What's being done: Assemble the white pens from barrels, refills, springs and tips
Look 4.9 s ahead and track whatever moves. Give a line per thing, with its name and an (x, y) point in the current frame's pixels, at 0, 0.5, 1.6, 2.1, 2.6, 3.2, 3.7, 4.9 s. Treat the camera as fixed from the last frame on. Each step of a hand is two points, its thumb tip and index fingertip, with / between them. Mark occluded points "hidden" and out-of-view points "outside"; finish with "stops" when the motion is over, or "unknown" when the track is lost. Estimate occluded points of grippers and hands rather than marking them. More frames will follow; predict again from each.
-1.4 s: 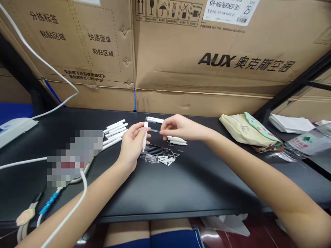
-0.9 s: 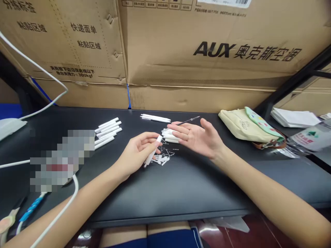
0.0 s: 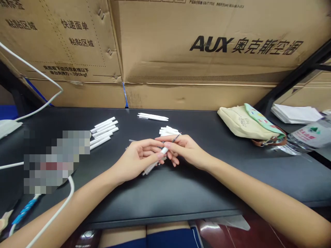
white pen barrel: (155, 161) (152, 153) (154, 169) (153, 164) (151, 160) (150, 159) (150, 158) (151, 165)
black ink refill: (174, 141) (157, 126) (167, 141) (165, 136) (163, 132) (162, 131) (162, 130) (168, 140)
small metal spring: hidden hidden (172, 131) (167, 128) (167, 123) (166, 122) (166, 121) hidden
white tapered pen tip: hidden hidden hidden hidden (171, 129) (170, 128) (170, 126) (177, 122)
left hand: (167, 154)/(167, 150) (161, 145)/(160, 137) (166, 159)/(171, 146) (165, 153)/(169, 144) (161, 150)/(164, 142) (161, 149)/(163, 140) (159, 147)/(162, 140) (165, 153)/(166, 142)
right hand: (164, 144)/(155, 142) (179, 150)/(175, 153) (174, 127)/(175, 127) (180, 116)/(180, 120) (171, 133)/(171, 131) (172, 130)/(170, 131) (172, 129)/(172, 131) (183, 115)/(186, 113)

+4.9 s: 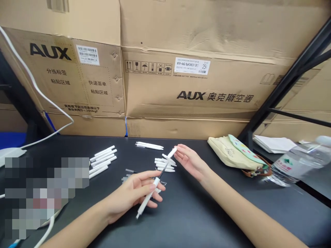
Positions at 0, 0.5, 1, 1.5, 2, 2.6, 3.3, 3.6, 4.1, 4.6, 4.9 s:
white pen barrel: (148, 197) (148, 196) (147, 196) (147, 196) (146, 192) (143, 196) (144, 192) (145, 193) (144, 192) (145, 187) (141, 180)
white tapered pen tip: (172, 153) (171, 155) (171, 154) (171, 154) (164, 164) (162, 174) (166, 174) (162, 178) (164, 176) (164, 174) (162, 168)
left hand: (160, 184)/(162, 173) (160, 184)/(162, 173) (159, 182)/(161, 173) (159, 184)/(160, 174) (158, 180)/(160, 172) (160, 185)/(163, 181) (161, 187)/(166, 187) (160, 186)/(165, 188) (161, 187)/(165, 186) (158, 184)/(162, 179) (156, 178)/(155, 173)
right hand: (176, 148)/(179, 146) (175, 149)/(177, 148) (176, 149)/(179, 147) (177, 148)/(179, 146) (170, 158)/(173, 155) (168, 166)/(168, 165) (167, 176)/(166, 175) (164, 172)/(166, 178) (165, 178)/(161, 175) (162, 176)/(161, 175) (162, 169)/(162, 171)

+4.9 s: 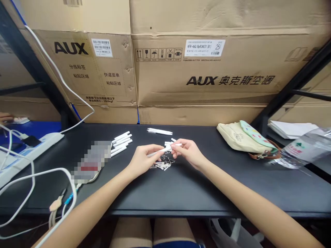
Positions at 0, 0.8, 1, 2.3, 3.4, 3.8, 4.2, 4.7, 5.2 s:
white pen barrel: (155, 154) (149, 135) (152, 134) (153, 135) (154, 133) stops
white tapered pen tip: (171, 147) (163, 145) (166, 144) (167, 136) stops
small white plunger piece: hidden hidden hidden hidden (167, 164) (165, 163) (166, 161) (171, 149) (171, 150)
translucent grey click button: hidden hidden hidden hidden (146, 161) (146, 164) (146, 165) (165, 154) (168, 154)
left hand: (166, 153)/(165, 151) (142, 129)/(141, 128) (144, 129)/(143, 129) (131, 130)/(130, 131) (147, 166)/(148, 165) (144, 166)/(146, 165) (146, 166)/(144, 169) (167, 154)/(165, 157) (171, 156)/(169, 159)
right hand: (171, 147)/(171, 148) (157, 143)/(157, 143) (161, 144)/(161, 143) (163, 137)/(164, 137) (168, 165)/(166, 166) (168, 163)/(168, 167) (168, 160)/(169, 163) (173, 150)/(173, 149) (174, 149)/(172, 147)

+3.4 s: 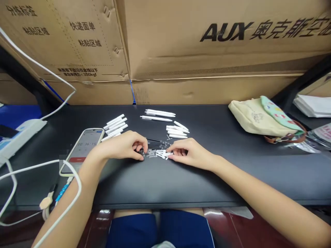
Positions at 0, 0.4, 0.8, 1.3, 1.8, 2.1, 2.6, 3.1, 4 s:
small white plunger piece: (168, 154) (165, 154) (167, 152) (173, 139) (174, 140) (173, 141) (174, 142) (174, 140) (174, 145)
translucent grey click button: (142, 153) (142, 155) (143, 157) (165, 144) (169, 146) (169, 146) stops
left hand: (144, 159)/(145, 157) (141, 157)/(143, 156) (143, 159)/(141, 161) (168, 145)/(166, 148) (173, 148)/(170, 150) (174, 148)/(170, 150) (175, 151)/(166, 151) (174, 148)/(163, 146) (175, 149)/(163, 148)
right hand: (169, 157)/(167, 156) (169, 155)/(169, 157) (169, 151)/(170, 153) (176, 141)/(176, 138) (177, 139)/(175, 136) (179, 138)/(176, 136) (179, 140)/(177, 138) (180, 140)/(179, 138) (175, 145)/(174, 143)

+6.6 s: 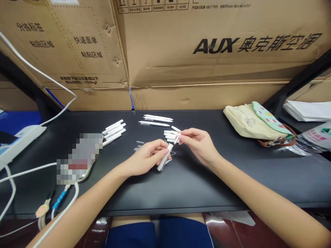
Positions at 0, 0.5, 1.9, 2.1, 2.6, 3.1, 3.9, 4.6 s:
white pen barrel: (165, 157) (165, 158) (154, 144) (152, 143) (152, 143) (134, 139) (125, 137) (155, 147)
black ink refill: hidden hidden hidden hidden hidden hidden (155, 129) (175, 130)
left hand: (172, 150)/(171, 155) (174, 151)/(172, 156) (160, 133)/(158, 139) (158, 133)/(156, 138) (158, 132)/(156, 137) (147, 127)/(145, 131) (136, 124)/(137, 129) (164, 140)/(163, 144)
right hand: (178, 139)/(180, 136) (174, 144)/(176, 141) (173, 143)/(171, 144) (171, 149)/(170, 151) (172, 149)/(170, 152) (159, 145)/(157, 146) (161, 124)/(161, 121) (186, 118)/(188, 119)

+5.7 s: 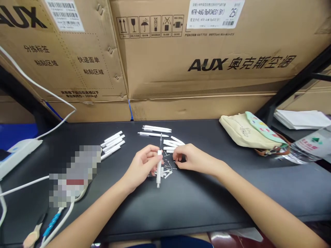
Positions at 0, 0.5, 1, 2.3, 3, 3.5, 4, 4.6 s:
white pen barrel: (159, 168) (165, 181) (164, 186) stops
black ink refill: (161, 142) (170, 154) (174, 159) (173, 160) (173, 161) (174, 166) stops
small metal spring: hidden (173, 148) (177, 152) (177, 153) (176, 155) hidden hidden hidden
left hand: (166, 155)/(160, 154) (174, 168)/(174, 163) (177, 174)/(177, 171) (176, 174)/(175, 172) (176, 174)/(175, 173) (175, 176)/(174, 175) (175, 174)/(174, 174) (175, 174)/(174, 173)
right hand: (180, 163)/(177, 166) (178, 152)/(175, 151) (175, 148)/(179, 146) (174, 149)/(179, 147) (174, 150)/(177, 148) (170, 156)/(174, 153) (170, 158)/(173, 155) (168, 157)/(171, 157)

